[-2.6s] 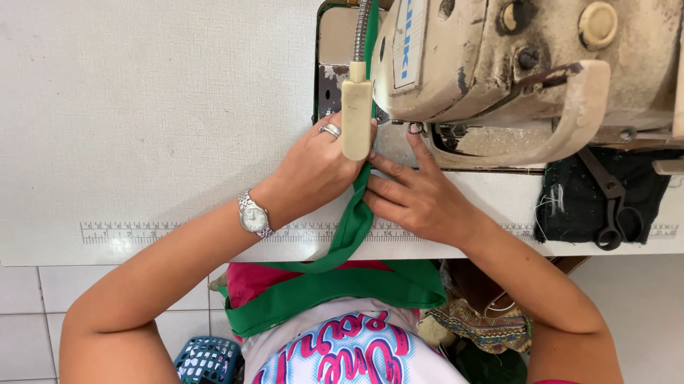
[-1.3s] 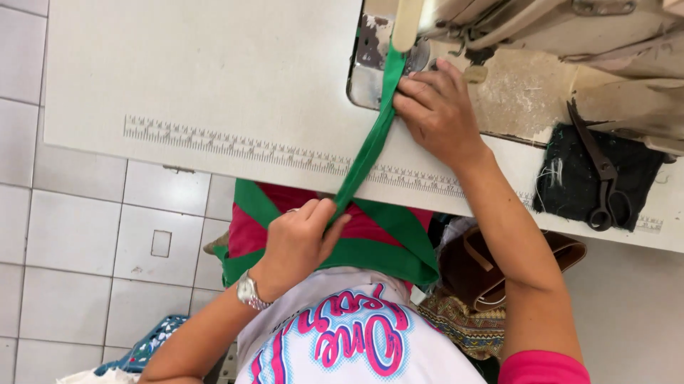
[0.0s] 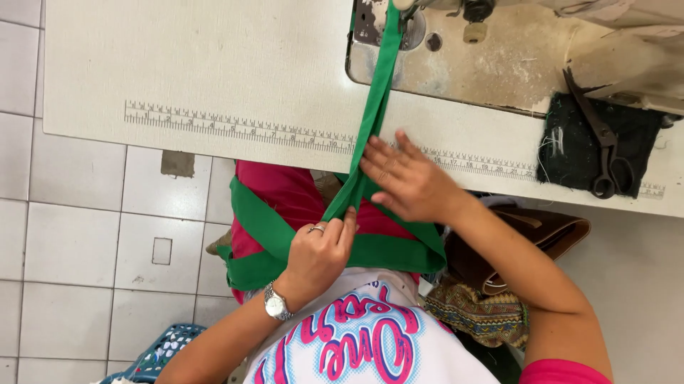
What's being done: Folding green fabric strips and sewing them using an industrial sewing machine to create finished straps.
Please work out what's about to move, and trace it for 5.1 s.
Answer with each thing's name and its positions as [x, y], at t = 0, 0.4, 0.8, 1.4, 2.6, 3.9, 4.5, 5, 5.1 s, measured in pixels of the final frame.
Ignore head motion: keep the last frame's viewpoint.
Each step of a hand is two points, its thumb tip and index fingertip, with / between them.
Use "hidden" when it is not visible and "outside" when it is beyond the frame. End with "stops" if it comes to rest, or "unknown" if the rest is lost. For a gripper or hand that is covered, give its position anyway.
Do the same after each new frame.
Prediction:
green fabric strip: [367, 139] [368, 141] [374, 137] [387, 121] [387, 108] [392, 89] [389, 99] stops
left hand: [353, 225]/[354, 213] [358, 226]/[355, 213] [360, 228]/[362, 221] [375, 145]/[387, 135] [369, 129]/[377, 130] [388, 73]/[405, 56] [393, 62]/[406, 46] [394, 51]/[401, 42] [389, 39]/[399, 37]
right hand: [370, 200]/[356, 161] [375, 134]/[381, 81] [371, 180]/[364, 167] [382, 172]/[375, 167] [383, 160]/[388, 170] [392, 145]/[394, 150] [390, 120]/[391, 125] [393, 97]/[389, 98] [395, 89]/[389, 92]

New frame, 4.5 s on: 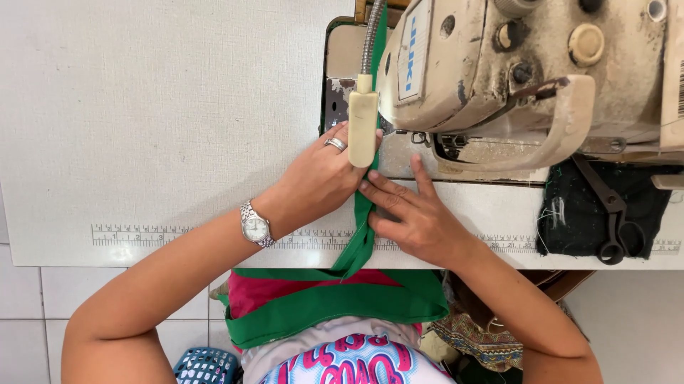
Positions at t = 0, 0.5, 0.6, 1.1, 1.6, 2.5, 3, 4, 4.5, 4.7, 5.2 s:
green fabric strip: [364, 197] [361, 191] [360, 193] [360, 182] [324, 234] [343, 252] [343, 248] [355, 235] [362, 228] [363, 220] [364, 208]
left hand: [366, 160]/[379, 141] [366, 148]/[374, 134] [359, 136]/[371, 128] [367, 201]/[344, 195] [298, 312]/[279, 303] [324, 322]/[337, 308] [343, 316]/[341, 308] [351, 319]/[351, 310] [362, 281]/[360, 276] [362, 279]/[363, 267] [365, 285]/[368, 267]
right hand: [368, 219]/[370, 221] [370, 188]/[366, 189] [372, 180]/[366, 182] [370, 172]/[373, 169] [364, 184]/[362, 176] [360, 241]/[356, 233] [363, 257]/[349, 248] [358, 297]/[343, 270] [360, 287]/[353, 275] [359, 284]/[357, 277] [370, 274]/[374, 275]

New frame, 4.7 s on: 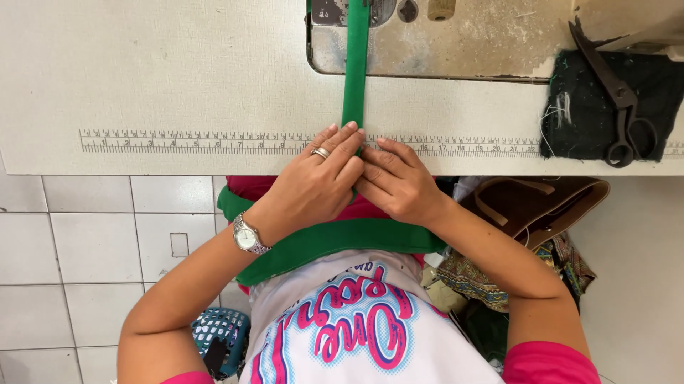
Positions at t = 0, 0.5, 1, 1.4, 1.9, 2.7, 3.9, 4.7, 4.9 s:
green fabric strip: [353, 112] [354, 101] [354, 105] [356, 102] [350, 125] [354, 104] [355, 81] [319, 132] [318, 141]
left hand: [355, 176]/[356, 164] [358, 182]/[360, 164] [344, 87]/[349, 72] [356, 80]/[367, 63] [362, 76]/[369, 61] [355, 37]/[374, 12] [358, 134]/[336, 120] [305, 212]/[300, 194] [311, 212]/[304, 196]
right hand: [352, 179]/[350, 176] [363, 171]/[367, 174] [357, 167]/[349, 148] [357, 163]/[350, 147] [359, 146]/[351, 135] [363, 100]/[355, 88] [376, 63]/[357, 34] [335, 138]/[321, 122] [328, 145]/[320, 131]

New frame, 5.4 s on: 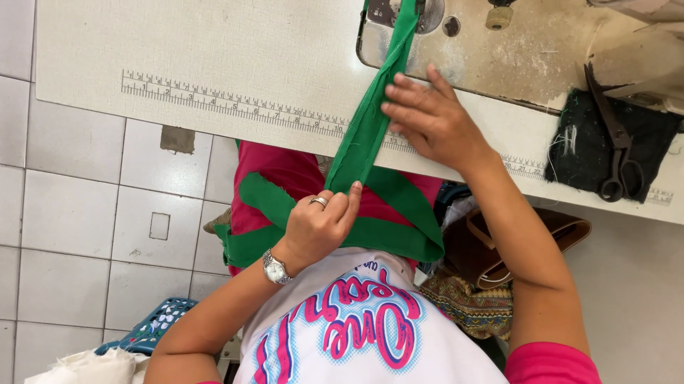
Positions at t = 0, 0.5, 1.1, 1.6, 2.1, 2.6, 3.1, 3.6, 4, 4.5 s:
green fabric strip: [367, 128] [377, 110] [395, 101] [399, 96] [398, 94] [403, 81] stops
left hand: [341, 191]/[360, 184] [355, 197]/[357, 196] [379, 158]/[369, 159] [399, 162]/[390, 164] [396, 162]/[389, 162] [395, 163]/[390, 167] [393, 163]/[389, 167] [393, 162]/[386, 167] [393, 163]/[388, 168] [394, 166]/[398, 159]
right hand: [388, 128]/[383, 109] [374, 189]/[362, 163] [388, 173]/[377, 167] [390, 179]/[387, 174] [390, 183]/[390, 180] [432, 78]/[419, 73] [407, 83]/[407, 81] [409, 86]/[406, 80] [398, 107]/[393, 97] [398, 150]/[392, 134]

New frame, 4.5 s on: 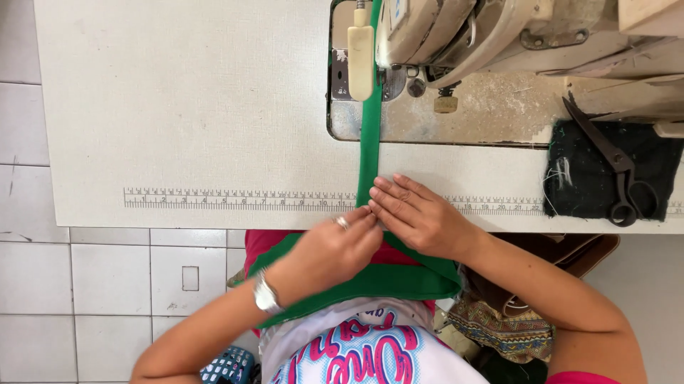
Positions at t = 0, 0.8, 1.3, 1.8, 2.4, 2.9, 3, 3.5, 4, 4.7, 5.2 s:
green fabric strip: [369, 155] [366, 170] [365, 176] [366, 163] [364, 161] [352, 202] [351, 209] [356, 205] [358, 196] [366, 179] [364, 172]
left hand: [378, 237]/[382, 227] [369, 146]/[381, 126] [374, 126]/[387, 106] [364, 121]/[387, 102] [352, 203]/[340, 197] [355, 267]/[346, 274] [357, 270]/[347, 280] [361, 267]/[357, 274] [351, 258]/[340, 248] [360, 262]/[361, 248] [359, 260]/[359, 249]
right hand: [378, 223]/[370, 207] [380, 200]/[372, 193] [385, 175]/[374, 166] [396, 141]/[370, 131] [395, 142]/[373, 121] [361, 220]/[354, 213] [362, 236]/[351, 223] [366, 236]/[360, 230] [359, 247]/[347, 237] [364, 248]/[363, 245] [384, 145]/[374, 146]

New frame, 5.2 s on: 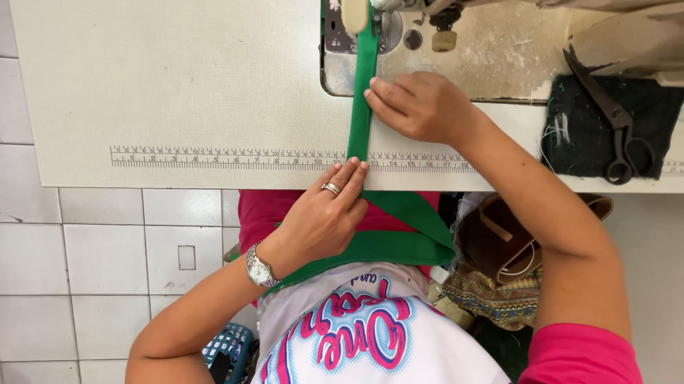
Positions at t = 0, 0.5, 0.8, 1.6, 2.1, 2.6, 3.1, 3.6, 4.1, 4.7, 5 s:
green fabric strip: [360, 123] [359, 117] [360, 114] [360, 108] [362, 109] [363, 105] [364, 94] [363, 93] [365, 90] [366, 79] [367, 65]
left hand: [355, 214]/[355, 204] [358, 212]/[356, 201] [361, 212]/[358, 202] [359, 206]/[355, 204] [360, 205]/[354, 205] [364, 207]/[362, 199] [370, 191]/[370, 180] [370, 179]/[373, 162] [372, 175]/[375, 156] [376, 146]/[378, 127] [377, 129]/[378, 111]
right hand: [380, 95]/[370, 95] [374, 99]/[369, 95] [373, 144]/[357, 129] [374, 65]/[370, 72] [377, 68]/[378, 73] [375, 144]/[360, 123] [383, 116]/[361, 100] [391, 65]/[372, 50] [389, 71]/[381, 55] [392, 81]/[376, 69] [397, 72]/[367, 49]

